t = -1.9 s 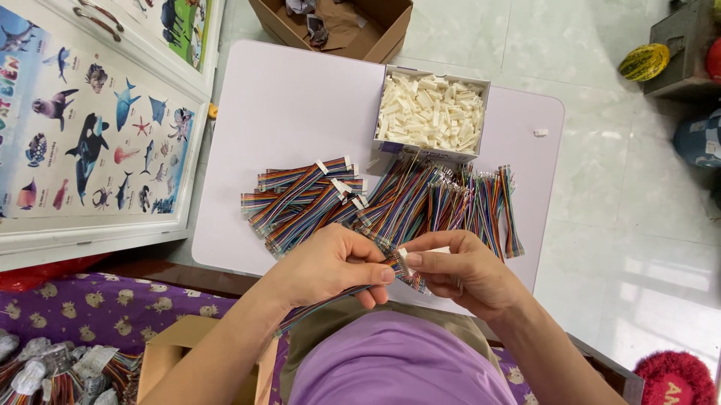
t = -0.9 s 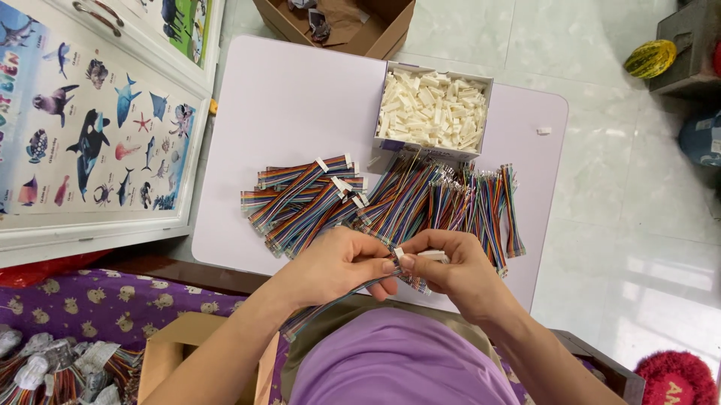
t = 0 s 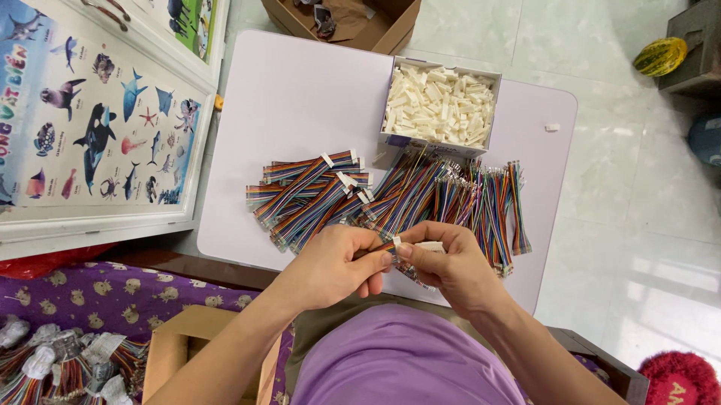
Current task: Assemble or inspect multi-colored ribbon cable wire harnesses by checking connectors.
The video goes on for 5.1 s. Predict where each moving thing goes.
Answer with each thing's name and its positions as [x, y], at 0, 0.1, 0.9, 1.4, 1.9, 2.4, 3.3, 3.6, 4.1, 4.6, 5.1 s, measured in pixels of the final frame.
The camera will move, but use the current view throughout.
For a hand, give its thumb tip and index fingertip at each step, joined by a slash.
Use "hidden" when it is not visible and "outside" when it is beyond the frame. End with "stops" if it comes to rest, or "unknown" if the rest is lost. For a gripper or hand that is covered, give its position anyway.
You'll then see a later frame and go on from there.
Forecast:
rainbow ribbon cable: [366, 252] [366, 249] [278, 188] stops
rainbow ribbon cable: hidden hidden hidden [389, 203] [371, 228] [378, 290] [363, 286] [359, 272] [357, 289] [344, 289] [339, 290]
white plastic connector: [397, 243] [393, 240] [320, 169] stops
handful of white connectors: [430, 246] [427, 244] [433, 258] [437, 267] [429, 285] [460, 225] [458, 230] [442, 253] [444, 268] [449, 269] [453, 267]
left hand: [390, 260]/[380, 279] [390, 256]/[383, 273] [360, 214]/[368, 203] [399, 268]/[423, 258] [371, 201]/[386, 207] [412, 248]/[420, 256] [402, 243]/[412, 254] [383, 233]/[395, 242] [404, 262]/[410, 271] [395, 270]/[393, 285] [396, 270]/[391, 283]
right hand: [402, 251]/[400, 252] [400, 246]/[399, 247] [404, 220]/[386, 231] [402, 273]/[414, 290] [390, 289]/[389, 302] [424, 212]/[402, 231] [420, 222]/[404, 232] [442, 217]/[406, 208] [421, 257]/[398, 239] [423, 260]/[410, 256] [422, 258]/[411, 255]

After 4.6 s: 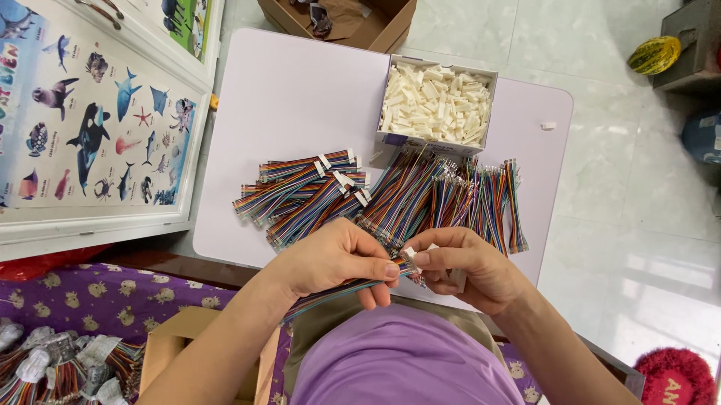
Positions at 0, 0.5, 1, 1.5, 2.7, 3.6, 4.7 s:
rainbow ribbon cable: [344, 288] [341, 289] [346, 287] [359, 281] [367, 245] [370, 246] [308, 190]
white plastic connector: [409, 254] [409, 255] [410, 261] [409, 261] [396, 238] [395, 240] [350, 174]
handful of white connectors: [448, 268] [453, 266] [450, 254] [448, 254] [435, 242] [431, 243] hidden
left hand: [395, 269]/[392, 284] [395, 270]/[391, 283] [393, 271]/[394, 282] [396, 273]/[396, 281] [391, 254]/[387, 269] [385, 255]/[375, 266] [423, 278]/[417, 269]
right hand: [423, 259]/[409, 255] [421, 257]/[411, 255] [419, 267]/[410, 263] [412, 271]/[406, 265] [401, 248]/[399, 246] [404, 244]/[401, 245] [447, 245]/[457, 274]

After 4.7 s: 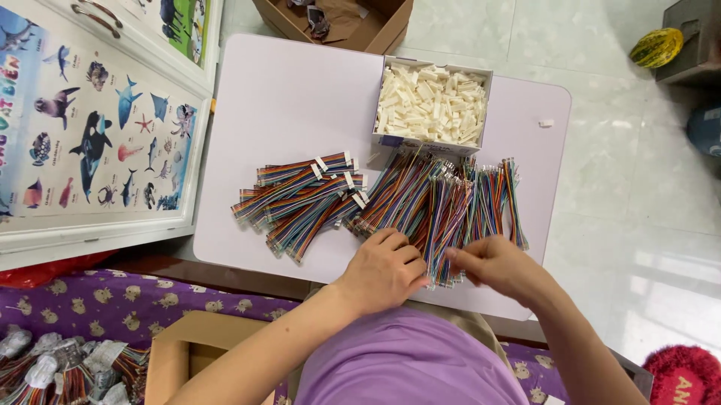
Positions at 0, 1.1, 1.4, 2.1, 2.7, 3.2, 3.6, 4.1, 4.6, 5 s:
rainbow ribbon cable: [448, 231] [436, 262] [412, 271] [412, 201] [378, 246] [379, 287] [378, 284] [364, 283] [364, 290] [350, 292]
handful of white connectors: hidden [476, 319] [480, 353] [458, 272] hidden hidden hidden [442, 250] [456, 252] [456, 249]
left hand: [423, 279]/[417, 270] [393, 251]/[439, 266] [374, 211]/[416, 237] [416, 260]/[435, 245] [379, 189]/[398, 192] [416, 245]/[425, 254] [416, 242]/[425, 250] [398, 245]/[407, 254] [406, 265]/[413, 272] [400, 270]/[402, 284]
right hand: [447, 245]/[457, 274] [463, 300]/[458, 318] [447, 302]/[444, 328] [425, 265]/[423, 277] [411, 298]/[416, 314] [420, 225]/[408, 234] [419, 227]/[408, 228] [442, 230]/[431, 224] [420, 260]/[406, 249] [430, 260]/[416, 253]

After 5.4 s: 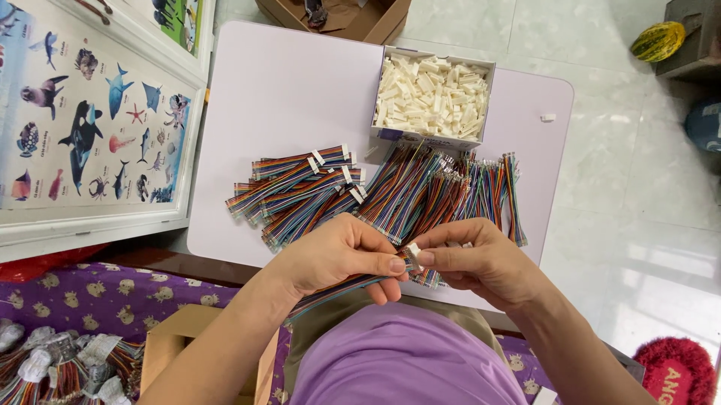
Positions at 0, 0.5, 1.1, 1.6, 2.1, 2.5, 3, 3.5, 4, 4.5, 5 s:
rainbow ribbon cable: [344, 287] [345, 283] [351, 272] [377, 249] [376, 241] [377, 239] [334, 243] [337, 244] [338, 249] [298, 196] [297, 202]
rainbow ribbon cable: [511, 199] [511, 199] [511, 199] [511, 199] [511, 199] [511, 199] [511, 199] [511, 199] [511, 199] [511, 199] [498, 220]
white plastic connector: [412, 254] [412, 252] [408, 240] [404, 243] [407, 228] [402, 227] [407, 223] [404, 230] [401, 238] [337, 168] [339, 172]
handful of white connectors: [460, 245] [454, 245] [449, 242] [445, 245] [449, 234] [445, 235] hidden hidden hidden hidden hidden
left hand: [399, 264]/[401, 276] [403, 267]/[403, 273] [403, 255]/[403, 263] [394, 254]/[395, 263] [394, 238]/[390, 251] [397, 237]/[385, 244] [399, 250]/[391, 238] [396, 249]/[386, 240] [401, 256]/[392, 240] [343, 189]/[333, 173] [460, 250]/[462, 243]
right hand: [425, 255]/[413, 250] [424, 256]/[416, 252] [416, 247]/[413, 245] [407, 251]/[405, 246] [415, 236]/[407, 230] [410, 236]/[405, 232] [415, 229]/[411, 228] [413, 234]/[409, 237] [409, 240]/[405, 242] [518, 231]/[531, 226] [511, 242]/[505, 247]

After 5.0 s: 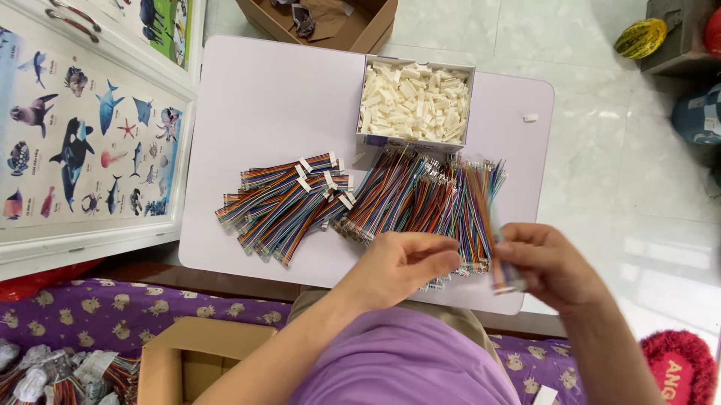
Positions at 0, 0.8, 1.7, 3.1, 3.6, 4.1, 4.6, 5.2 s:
rainbow ribbon cable: [487, 225] [401, 212] [388, 293] [358, 274] [354, 281] [346, 294] [342, 294] [340, 292]
white plastic connector: hidden hidden hidden hidden [415, 233] [411, 255] stops
handful of white connectors: hidden [452, 275] hidden [434, 245] [443, 254] stops
left hand: [452, 256]/[454, 249] [410, 225]/[425, 226] [420, 249]/[428, 257] [391, 233]/[404, 239] [391, 243]/[401, 248] [395, 270]/[398, 280] stops
right hand: [503, 247]/[497, 251] [418, 280]/[429, 296] [429, 217]/[415, 235] [430, 217]/[407, 211] [427, 225]/[402, 220] [425, 255]/[415, 250] stops

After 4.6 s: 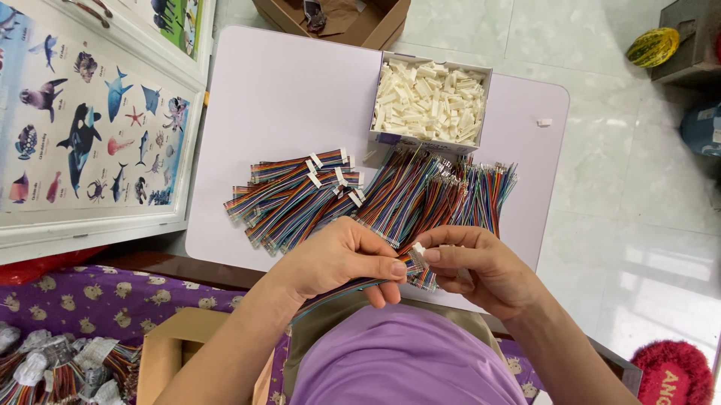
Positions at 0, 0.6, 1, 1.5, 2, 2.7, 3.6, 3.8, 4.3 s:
rainbow ribbon cable: [349, 288] [346, 286] [344, 286] [344, 285] [358, 282] [382, 258] [344, 260] [293, 203] [287, 204]
white plastic connector: [418, 253] [415, 253] [415, 256] [415, 260] [414, 251] [408, 253] [406, 241] [328, 183] [321, 182]
left hand: [399, 267]/[400, 279] [401, 265]/[400, 277] [400, 269]/[395, 280] [397, 268]/[397, 278] [406, 266]/[405, 276] [401, 262]/[395, 276] [390, 255]/[383, 246] [330, 201]/[322, 196] [436, 250]/[429, 243]
right hand: [432, 253]/[420, 246] [429, 255]/[417, 249] [426, 255]/[412, 246] [424, 265]/[410, 254] [420, 255]/[415, 251] [408, 259]/[406, 257] [422, 240]/[412, 243] [503, 230]/[502, 239] [510, 263]/[514, 268]

